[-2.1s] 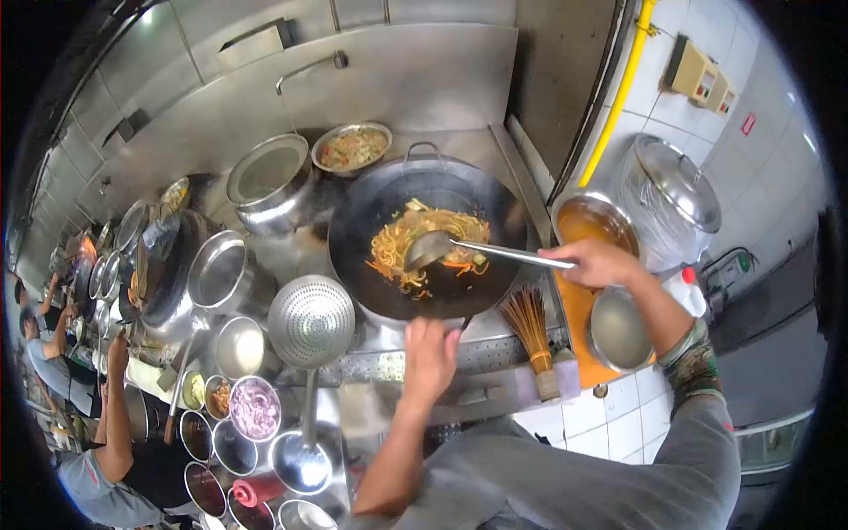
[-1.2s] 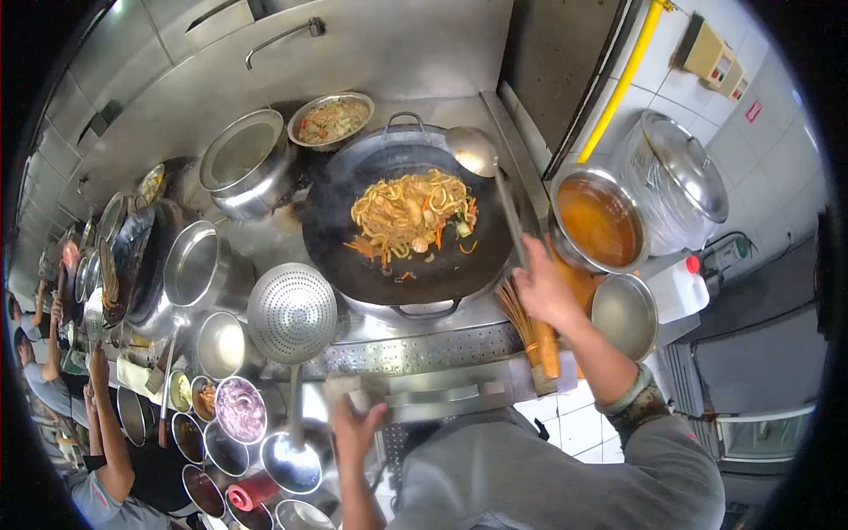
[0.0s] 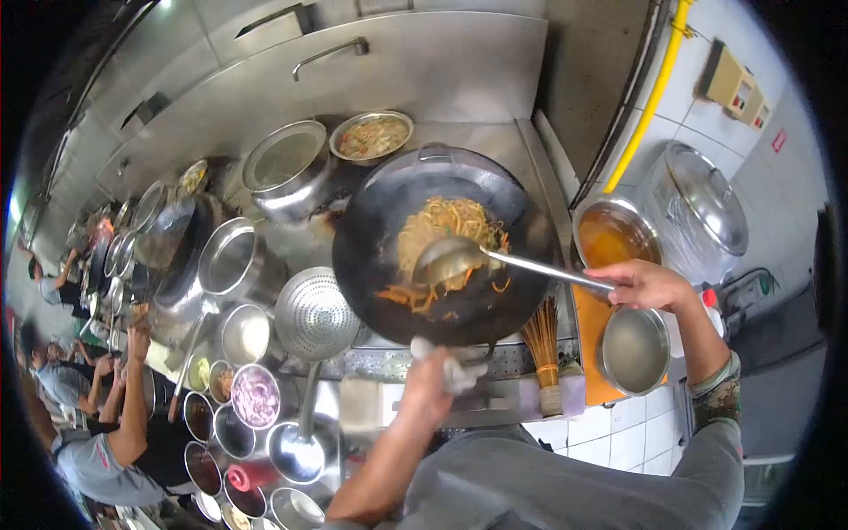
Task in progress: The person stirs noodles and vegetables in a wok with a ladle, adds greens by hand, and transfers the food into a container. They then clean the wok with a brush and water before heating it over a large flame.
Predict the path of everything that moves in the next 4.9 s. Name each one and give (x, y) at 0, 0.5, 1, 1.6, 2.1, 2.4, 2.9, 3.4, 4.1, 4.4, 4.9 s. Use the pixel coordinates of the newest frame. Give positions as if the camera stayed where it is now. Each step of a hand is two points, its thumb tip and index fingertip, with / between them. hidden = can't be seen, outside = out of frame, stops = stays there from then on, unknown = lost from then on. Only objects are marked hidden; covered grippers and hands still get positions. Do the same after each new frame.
black wok: (443, 246) (434, 269) (437, 260) (438, 236) (436, 233) (436, 232) (444, 245) (439, 248) (440, 230) (439, 234) (439, 274)
steel ladle with wooden handle: (530, 266) (535, 281) (545, 280) (535, 272) (492, 253) (510, 266) (528, 274) (533, 269) (518, 293) (566, 269) (549, 283)
grey-white cloth: (450, 368) (440, 379) (443, 367) (445, 343) (430, 334) (431, 331) (446, 368) (434, 383) (432, 328) (437, 334) (445, 407)
stir-fried noodles and vegetables: (445, 246) (438, 239) (439, 252) (437, 244) (438, 246) (434, 230) (441, 219) (441, 210) (443, 234) (435, 241) (431, 218)
left hand: (450, 340)/(459, 333) (441, 359)/(450, 356) (440, 343)/(449, 339) (443, 329)/(451, 328) (433, 314)/(443, 313) (431, 311)/(441, 310) (448, 363)/(453, 358) (442, 372)/(449, 358) (425, 306)/(442, 309) (432, 312)/(452, 314) (425, 361)/(454, 363)
right hand: (610, 299)/(584, 273) (606, 314)/(583, 286) (612, 315)/(589, 287) (598, 306)/(577, 280) (553, 290)/(529, 261) (578, 291)/(551, 269) (586, 313)/(567, 282) (593, 313)/(574, 287) (525, 340)/(532, 305) (629, 317)/(616, 281) (611, 323)/(596, 293)

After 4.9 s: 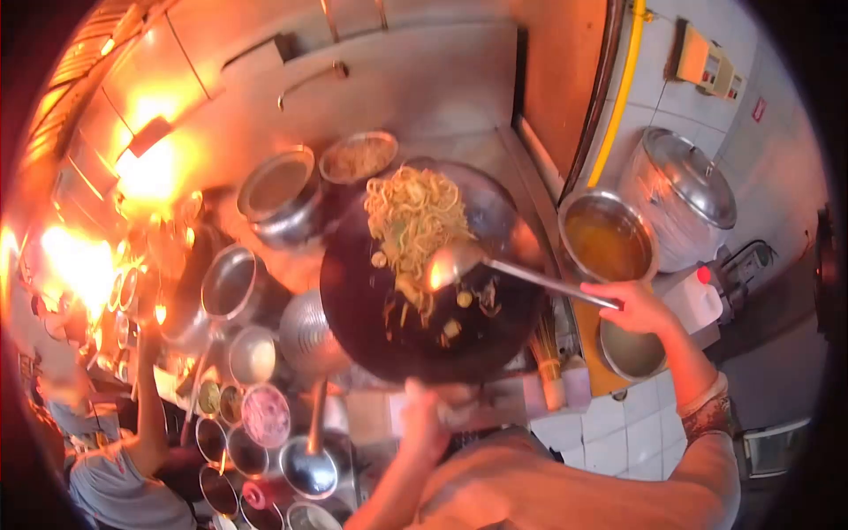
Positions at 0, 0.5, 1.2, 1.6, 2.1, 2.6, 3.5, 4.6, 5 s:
black wok: (432, 282) (430, 244) stops
steel ladle with wooden handle: (538, 278) (549, 274) (529, 277) (520, 291) (518, 285) (516, 271) (516, 264) (496, 296) (497, 266)
grey-white cloth: (445, 404) (434, 335) (385, 412) (388, 412) (396, 401) (428, 357) (392, 388) (374, 402) (369, 405)
stir-fried noodles and vegetables: (417, 228) (435, 253) (431, 261) (431, 254) (433, 246) (433, 246) (434, 247) (434, 240) (421, 253)
left hand: (424, 364)/(453, 365) (425, 309)/(440, 319) (376, 407)/(376, 396) (383, 408)/(380, 403) (391, 391)/(388, 390) (403, 337)/(424, 337) (393, 373)/(387, 374) (385, 405)/(371, 403) (376, 409)/(352, 405)
right hand: (603, 310)/(584, 282) (565, 315)/(566, 281) (587, 317)/(562, 280) (573, 329)/(550, 296) (564, 316)/(545, 289) (569, 296)/(544, 270) (558, 289)/(539, 261) (527, 307)/(507, 300) (546, 308)/(526, 276)

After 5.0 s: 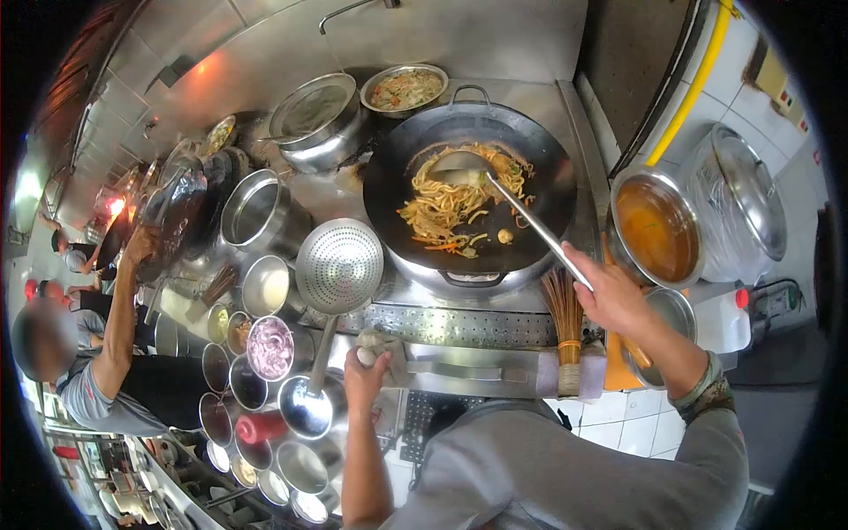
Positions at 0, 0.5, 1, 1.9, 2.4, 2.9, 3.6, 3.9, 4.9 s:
steel ladle with wooden handle: (539, 229) (520, 264) (537, 274) (583, 261) (592, 253) (565, 169) (484, 85) (566, 199) (570, 234)
grey-white cloth: (376, 351) (377, 350) (389, 359) (389, 359) (389, 359) (389, 359) (377, 354) (379, 356) (471, 304)
left hand: (383, 356)/(359, 347) (391, 353)/(359, 345) (408, 246)/(411, 235) (440, 234)/(439, 227) (476, 111)/(475, 104) (386, 323)/(366, 322) (394, 360)/(380, 356) (386, 362)/(378, 354) (469, 295)/(481, 292)
right hand: (582, 288)/(568, 247) (549, 293)/(534, 270) (569, 292)/(551, 281) (605, 288)/(591, 271) (616, 279)/(602, 261) (579, 176)/(567, 165) (489, 102)/(496, 82) (573, 230)/(576, 199) (616, 277)/(594, 244)

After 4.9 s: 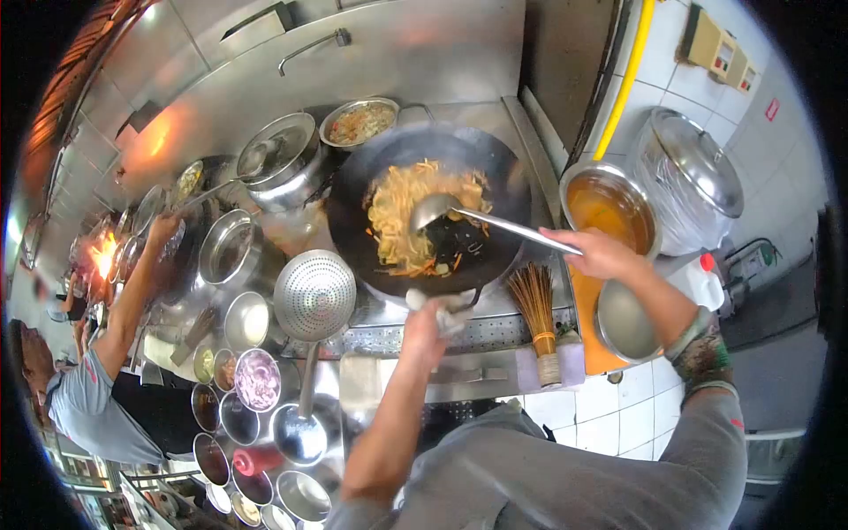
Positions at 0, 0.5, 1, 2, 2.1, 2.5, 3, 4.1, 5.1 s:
black wok: (428, 212) (428, 222) (425, 251) (417, 257) (417, 258) (417, 257) (415, 256) (417, 255) (399, 279)
steel ladle with wooden handle: (523, 232) (530, 262) (576, 289) (510, 286) (514, 283) (516, 263) (515, 249) (532, 270) (507, 296)
grey-white cloth: (443, 313) (440, 314) (423, 363) (411, 377) (414, 379) (424, 379) (424, 379) (429, 375) (420, 400)
stir-fried noodles and vegetables: (419, 216) (414, 245) (420, 268) (411, 264) (408, 268) (412, 262) (412, 266) (410, 269) (392, 306)
left hand: (438, 302)/(449, 299) (432, 298)/(443, 290) (415, 353)/(425, 347) (416, 370)/(414, 354) (418, 369)/(415, 351) (426, 374)/(425, 360) (426, 368)/(429, 362) (431, 366)/(437, 358) (400, 391)/(413, 380)
right hand: (574, 263)/(546, 236) (593, 287)/(565, 259) (589, 349)/(590, 298) (528, 306)/(515, 307) (537, 289)/(517, 298) (536, 273)/(517, 277) (540, 259)/(520, 268) (553, 270)/(532, 282) (536, 298)/(516, 309)

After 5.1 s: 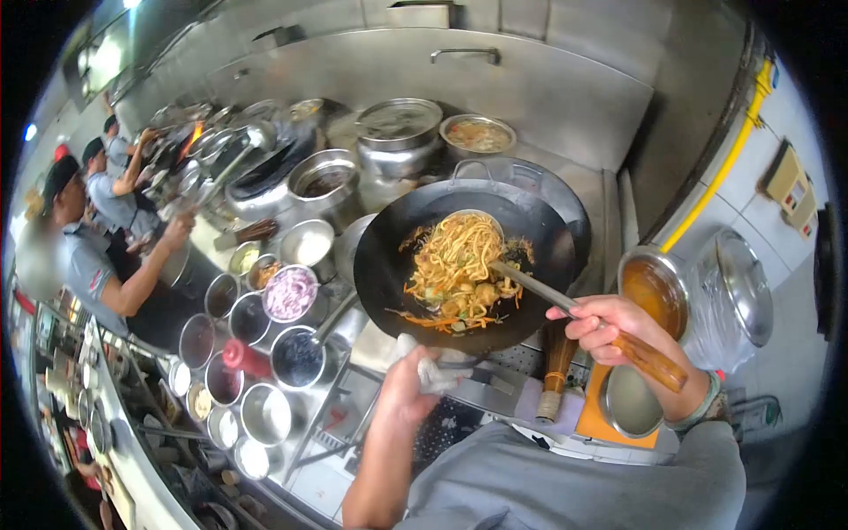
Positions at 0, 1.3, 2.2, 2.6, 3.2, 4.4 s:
black wok: (462, 269) outside outside outside outside outside
steel ladle with wooden handle: (556, 299) outside outside outside outside (180, 519)
grey-white cloth: (435, 370) outside outside outside outside outside
stir-fried noodles and vegetables: (460, 273) outside outside outside outside outside
left hand: (428, 348)/(442, 346) outside stops
right hand: (578, 310)/(559, 313) outside outside outside outside (193, 513)/(179, 511)

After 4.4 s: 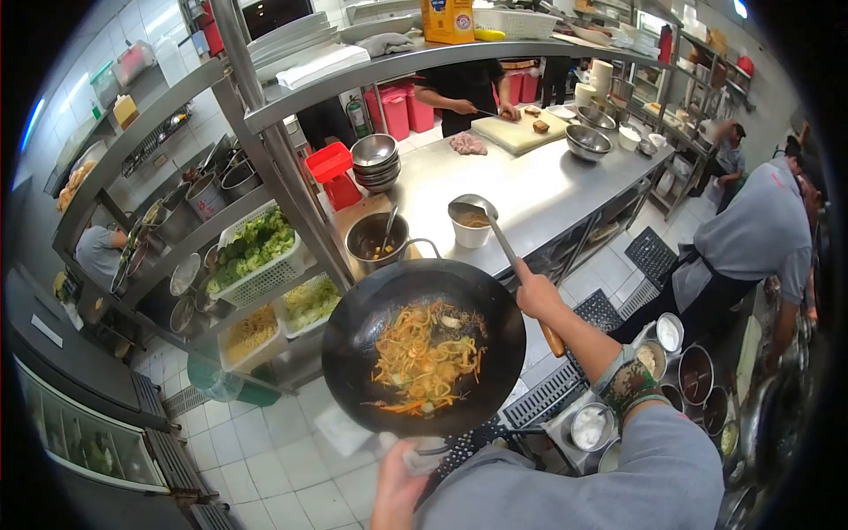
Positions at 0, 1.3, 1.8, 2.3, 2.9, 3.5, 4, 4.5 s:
black wok: (424, 348) (300, 436) (271, 447) (287, 462) (299, 450) (376, 404) (426, 354) (420, 358)
steel ladle with wooden handle: (511, 257) (376, 430) (366, 440) (328, 481) (366, 440) (462, 406) (528, 249) (521, 242)
grey-white cloth: (416, 456) (336, 529) (339, 522) (327, 527) (339, 529) (384, 505) (412, 462) (404, 471)
stir-fried noodles and vegetables: (425, 356) (307, 451) (282, 469) (247, 471) (300, 456) (373, 422) (425, 366) (419, 370)
left hand: (412, 441)/(423, 434) (340, 523)/(335, 513) (342, 517)/(325, 506) (326, 519)/(323, 512) (336, 520)/(338, 518) (383, 497)/(388, 491) (410, 449)/(420, 443) (406, 471)/(407, 459)
right hand: (523, 289)/(522, 261) (424, 453)/(394, 424) (395, 462)/(382, 438) (365, 496)/(348, 485) (397, 458)/(383, 441) (497, 418)/(481, 408) (536, 270)/(531, 254) (530, 271)/(529, 246)

